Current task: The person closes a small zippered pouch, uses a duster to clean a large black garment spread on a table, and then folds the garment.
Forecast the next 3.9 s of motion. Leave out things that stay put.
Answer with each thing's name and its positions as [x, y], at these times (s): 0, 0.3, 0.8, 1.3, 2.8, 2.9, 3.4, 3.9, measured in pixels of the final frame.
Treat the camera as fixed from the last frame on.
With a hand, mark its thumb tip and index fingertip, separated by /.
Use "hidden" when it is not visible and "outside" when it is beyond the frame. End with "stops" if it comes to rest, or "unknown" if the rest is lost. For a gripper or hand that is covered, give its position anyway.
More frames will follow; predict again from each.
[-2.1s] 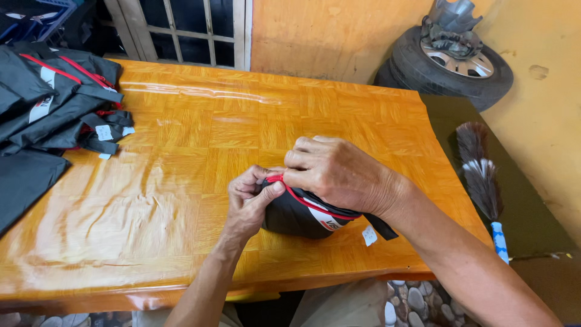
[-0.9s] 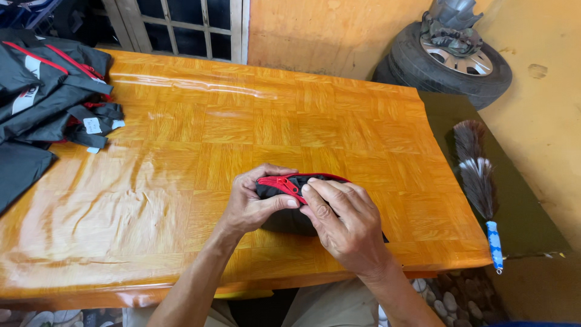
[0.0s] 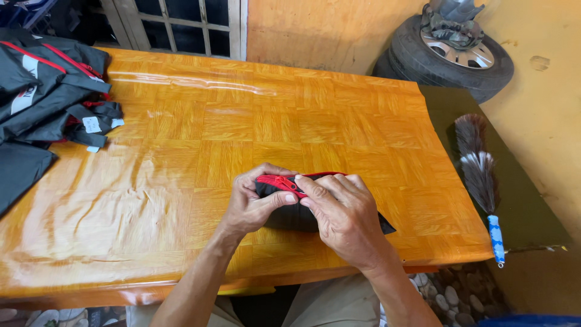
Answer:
left hand: [302, 204]/[298, 181] [298, 189]/[297, 177] [296, 211]/[294, 186] [307, 202]/[300, 184] [307, 195]/[300, 181] [306, 196]/[299, 182] stops
right hand: [304, 203]/[292, 186] [301, 203]/[293, 190] [306, 206]/[290, 189] [302, 199]/[289, 191] [306, 192]/[299, 190] [309, 191]/[304, 188] [303, 197]/[308, 174] [280, 181]/[280, 188]

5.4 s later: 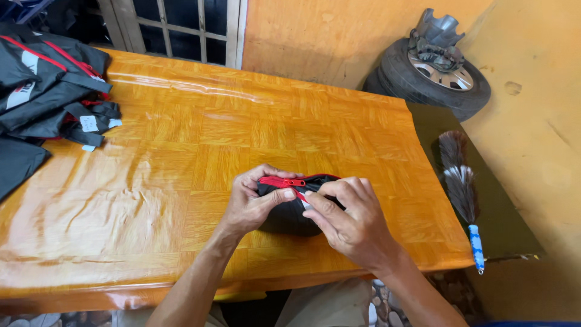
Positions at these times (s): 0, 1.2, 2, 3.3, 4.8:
left hand: [296, 198]/[293, 184] [296, 183]/[295, 183] [304, 201]/[294, 172] [294, 195]/[281, 178] [298, 196]/[283, 180]
right hand: [305, 214]/[307, 200] [309, 203]/[306, 196] [308, 199]/[306, 196] [290, 174]/[286, 185] [308, 212]/[312, 191]

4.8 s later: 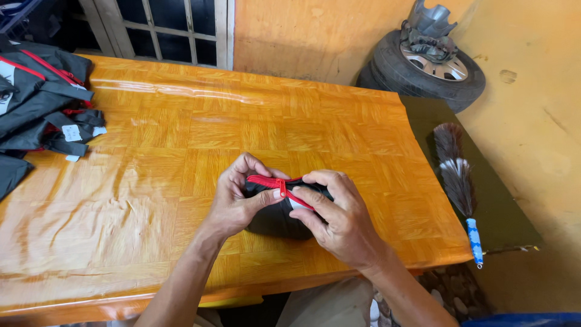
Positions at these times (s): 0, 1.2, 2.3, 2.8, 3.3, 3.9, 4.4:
left hand: [282, 200]/[267, 183] [282, 196]/[284, 188] [282, 199]/[284, 181] [289, 202]/[282, 177] [296, 214]/[291, 180] [298, 211]/[289, 182] [297, 206]/[287, 183]
right hand: [293, 216]/[296, 194] [295, 206]/[293, 197] [294, 205]/[289, 195] [297, 208]/[289, 192] [297, 205]/[301, 201] [298, 201]/[294, 196] [297, 200]/[292, 198]

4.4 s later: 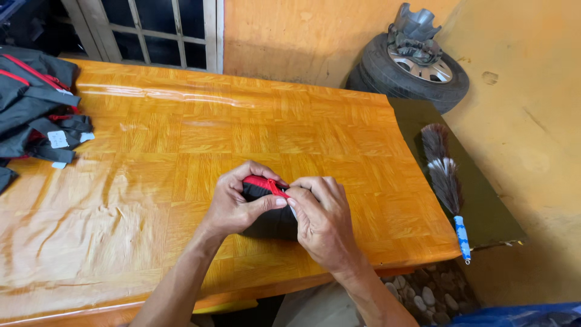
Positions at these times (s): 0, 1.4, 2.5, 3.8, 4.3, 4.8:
small black pouch with red zipper: [278, 211] [277, 212] [282, 212] [296, 212] [297, 211] [290, 215]
left hand: [290, 208]/[279, 186] [284, 205]/[273, 185] [288, 207]/[267, 189] [288, 185]/[296, 171] [296, 214]/[303, 185] [290, 207]/[292, 191]
right hand: [290, 202]/[285, 201] [268, 209]/[264, 187] [294, 181]/[292, 196] [292, 215]/[295, 198] [291, 215]/[297, 207] [291, 212]/[294, 202]

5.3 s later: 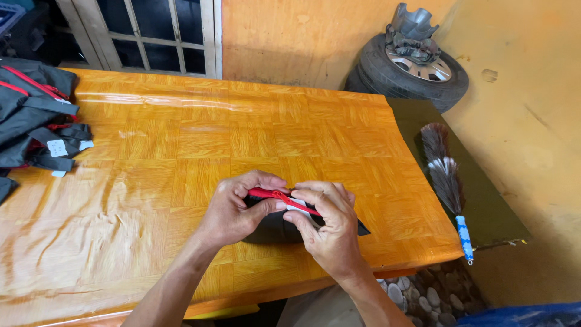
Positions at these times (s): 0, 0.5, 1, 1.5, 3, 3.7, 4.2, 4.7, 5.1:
left hand: [286, 208]/[285, 192] [286, 208]/[286, 192] [284, 205]/[282, 202] [287, 205]/[282, 198] [290, 209]/[282, 189] [292, 211]/[287, 179] [293, 211]/[284, 186] [289, 210]/[280, 175] [290, 207]/[281, 180]
right hand: [283, 217]/[293, 199] [291, 210]/[289, 205] [286, 206]/[284, 202] [284, 204]/[283, 205] [298, 205]/[302, 194] [295, 204]/[297, 201] [300, 201]/[299, 205] [275, 199]/[265, 203] [275, 196]/[279, 206]

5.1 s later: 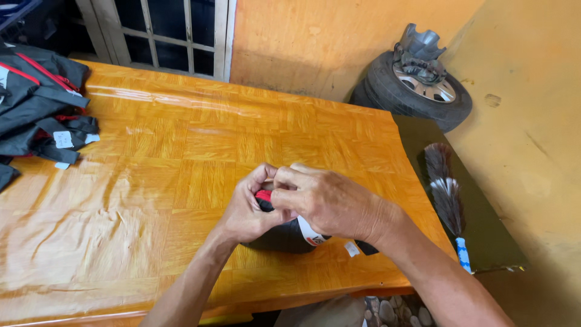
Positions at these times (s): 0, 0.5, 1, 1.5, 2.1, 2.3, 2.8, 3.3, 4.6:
small black pouch with red zipper: [287, 225] [292, 224] [296, 223] [301, 226] stops
left hand: [296, 218]/[289, 190] [294, 218]/[283, 202] [297, 226]/[299, 192] [311, 234]/[323, 198] [309, 220]/[316, 200] [311, 222]/[316, 199] [311, 225]/[317, 204] [312, 222]/[317, 202] [311, 215]/[318, 196]
right hand: [285, 206]/[288, 217] [298, 203]/[302, 213] [320, 230]/[327, 211] [321, 234]/[325, 215] [318, 227]/[321, 216] [318, 234]/[347, 202] [322, 232]/[347, 207] [324, 223]/[330, 221] [328, 215]/[329, 211]

